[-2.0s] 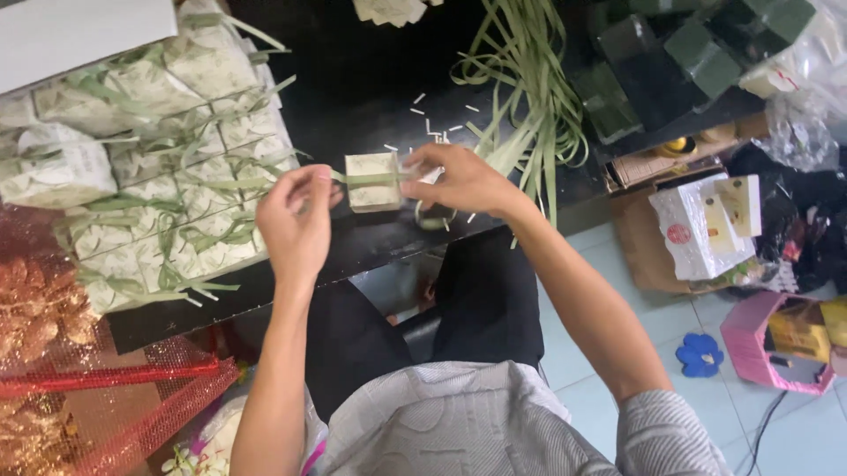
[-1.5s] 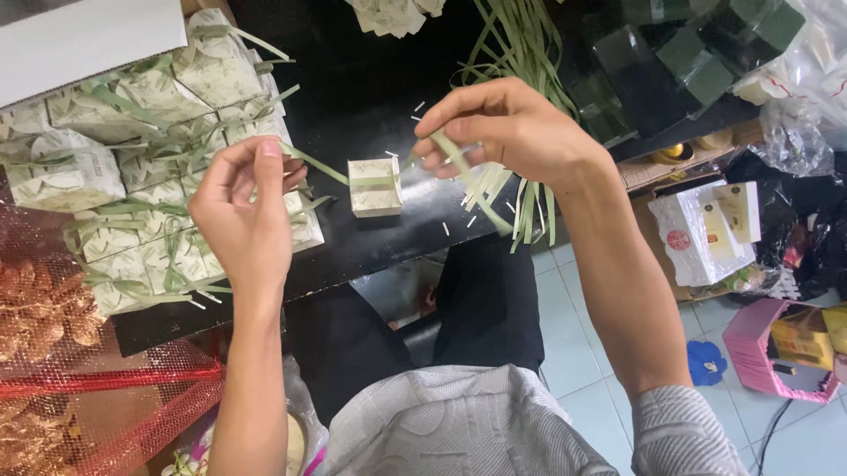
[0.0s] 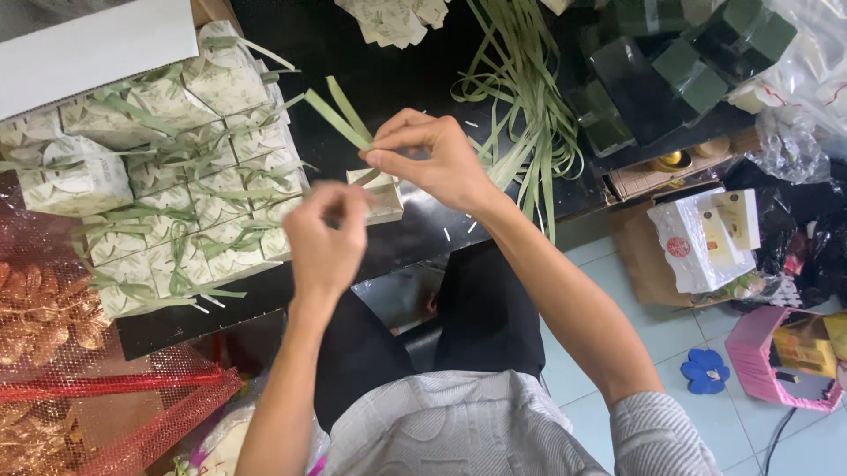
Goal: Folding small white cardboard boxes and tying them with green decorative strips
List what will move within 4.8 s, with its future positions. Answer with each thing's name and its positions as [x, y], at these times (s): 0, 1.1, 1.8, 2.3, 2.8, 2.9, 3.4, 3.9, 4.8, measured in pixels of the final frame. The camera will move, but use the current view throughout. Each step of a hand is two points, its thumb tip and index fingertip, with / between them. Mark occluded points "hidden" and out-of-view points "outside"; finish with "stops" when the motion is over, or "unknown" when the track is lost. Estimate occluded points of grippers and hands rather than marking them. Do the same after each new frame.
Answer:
green ribbon strip: [363, 143] [370, 156] [376, 141] [373, 149] [375, 173] [376, 170] [376, 184] [376, 183] [371, 190]
left hand: [364, 192]/[375, 194] [360, 184]/[352, 148] [376, 200]/[377, 196] [369, 196]/[329, 137] [374, 185]/[376, 184] [365, 179]/[368, 176] [283, 215]/[282, 223] [299, 234]/[292, 226] [373, 192]/[365, 195]
right hand: [368, 162]/[365, 154] [381, 173]/[378, 172] [375, 155]/[369, 147] [370, 151]/[373, 151] [386, 185]/[387, 179] [387, 172]/[385, 169] [451, 172]/[449, 170] [464, 165]/[467, 144] [377, 178]/[384, 169]

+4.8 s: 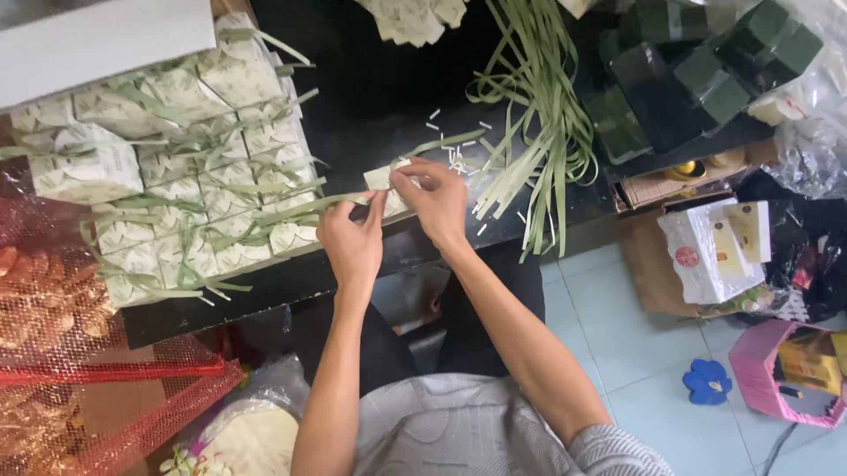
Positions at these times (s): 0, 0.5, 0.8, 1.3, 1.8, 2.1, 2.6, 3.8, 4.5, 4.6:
small white patterned cardboard box: [392, 190] [397, 197] [397, 200] [401, 196] [404, 211] [406, 208] [404, 209] [398, 205] stops
green ribbon strip: [384, 189] [391, 195] [392, 198] [402, 191] [397, 189] [393, 182] [396, 185] [393, 201] [396, 194] [395, 194]
left hand: [385, 192]/[378, 193] [381, 200]/[377, 203] [381, 202]/[374, 209] [391, 214]/[375, 209] [389, 185]/[389, 182] [383, 185]/[384, 175] [400, 197]/[393, 177] [383, 194]/[390, 188] [372, 187]/[359, 168] [368, 185]/[352, 175]
right hand: [391, 177]/[398, 168] [407, 187]/[413, 185] [413, 187]/[419, 188] [433, 200]/[434, 200] [405, 180]/[405, 183] [399, 183]/[396, 174] [401, 192]/[399, 167] [402, 186]/[393, 191] [436, 196]/[425, 200] [437, 198]/[423, 202]

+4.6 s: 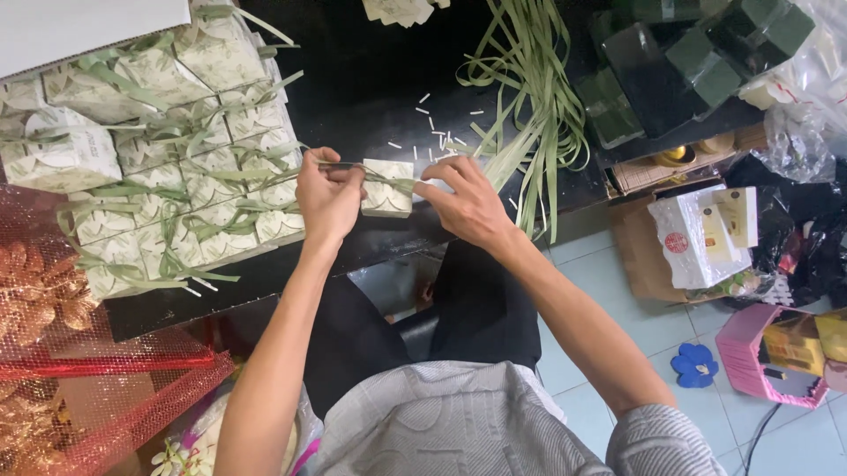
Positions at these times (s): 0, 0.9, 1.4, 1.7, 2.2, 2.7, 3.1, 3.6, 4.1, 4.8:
small white patterned cardboard box: [386, 188] [200, 153] [124, 127] [129, 132] stops
green ribbon strip: [385, 180] [190, 143] [119, 101] [110, 114] stops
small white patterned cardboard box: hidden hidden hidden hidden outside outside outside [394, 171] [381, 185] [406, 177]
left hand: [358, 172]/[342, 161] [258, 181]/[155, 159] [150, 123]/[79, 129] [181, 144]/[87, 119] [247, 251]/[201, 254] [338, 350]/[318, 341] [366, 307]/[344, 285] [413, 143]/[330, 120] [389, 147]/[327, 145] [400, 183]/[383, 174]
right hand: [428, 184]/[415, 189] [329, 222]/[347, 159] [383, 244]/[394, 205] [389, 245]/[399, 206] [393, 69]/[398, 3] [403, 38]/outside [425, 35]/[402, 10] [436, 204]/[398, 177] [423, 204]/[412, 207] [449, 168]/[450, 158]

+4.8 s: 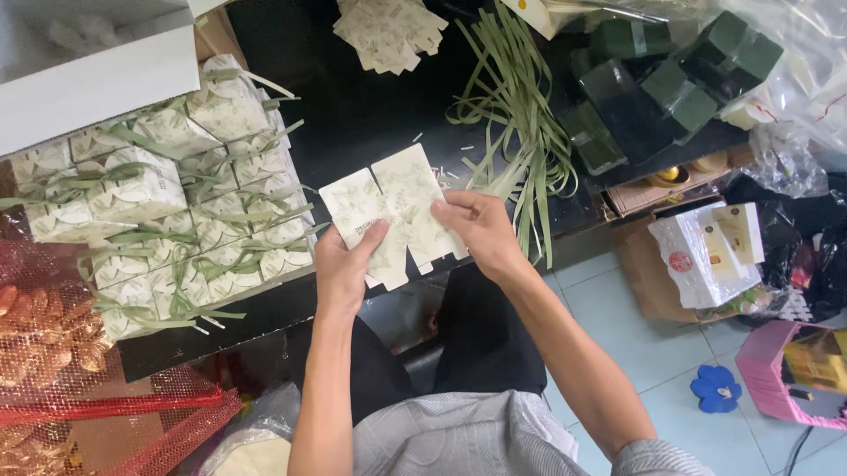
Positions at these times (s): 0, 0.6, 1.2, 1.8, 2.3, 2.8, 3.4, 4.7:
small white patterned cardboard box: [393, 216] [390, 223] [380, 228] [399, 239] [408, 255] [399, 262] [401, 268] [394, 214]
left hand: [389, 220]/[375, 212] [400, 237]/[358, 186] [352, 202]/[352, 182] [396, 247]/[381, 211] [404, 254]/[390, 231] [390, 256]/[372, 214] [394, 253]/[385, 227] [341, 202]/[354, 199]
right hand: [437, 204]/[438, 195] [408, 236]/[406, 171] [405, 278]/[396, 190] [405, 255]/[423, 168] [413, 222]/[405, 224] [405, 257]/[399, 215] [405, 252]/[405, 223] [380, 239]/[419, 198]

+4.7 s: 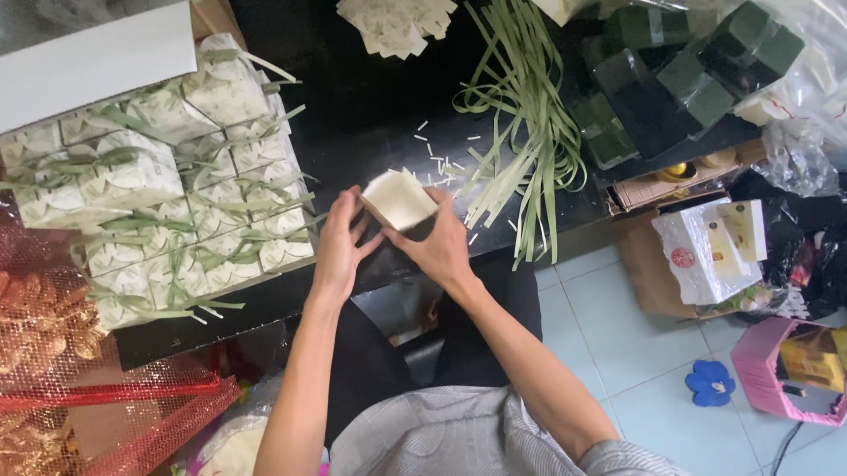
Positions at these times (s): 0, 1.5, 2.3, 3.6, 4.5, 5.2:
left hand: [345, 192]/[358, 188] [376, 197]/[369, 183] [379, 199]/[367, 179] [387, 218]/[378, 193] [397, 224]/[371, 181] [394, 221]/[399, 205]
right hand: [384, 231]/[424, 188] [429, 229]/[405, 180] [411, 236]/[416, 162] [401, 216]/[415, 185] [394, 223]/[414, 168] [400, 207]/[403, 200]

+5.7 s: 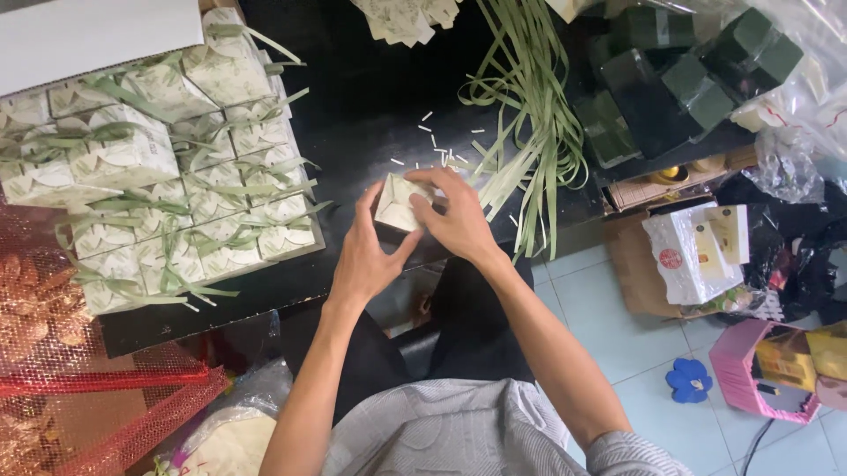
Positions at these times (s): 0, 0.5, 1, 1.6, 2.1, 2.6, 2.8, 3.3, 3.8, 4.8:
small white patterned cardboard box: [402, 205] [408, 206] [396, 203] [408, 239] [398, 290] [393, 293] [389, 295] [390, 297] [393, 283] [406, 223]
left hand: [421, 232]/[380, 179] [427, 241]/[395, 192] [411, 231]/[380, 187] [375, 230]/[384, 200] [358, 266]/[385, 245] [350, 277]/[373, 250] [347, 275]/[370, 248] [352, 275]/[378, 247] [386, 321]/[365, 265] [396, 212]/[378, 214]
right hand: [413, 200]/[406, 177] [407, 194]/[408, 176] [412, 203]/[402, 177] [437, 295]/[407, 191] [413, 265]/[412, 246] [413, 281]/[413, 249] [409, 280]/[408, 256] [405, 279]/[398, 262] [419, 329]/[415, 251] [397, 228]/[419, 194]

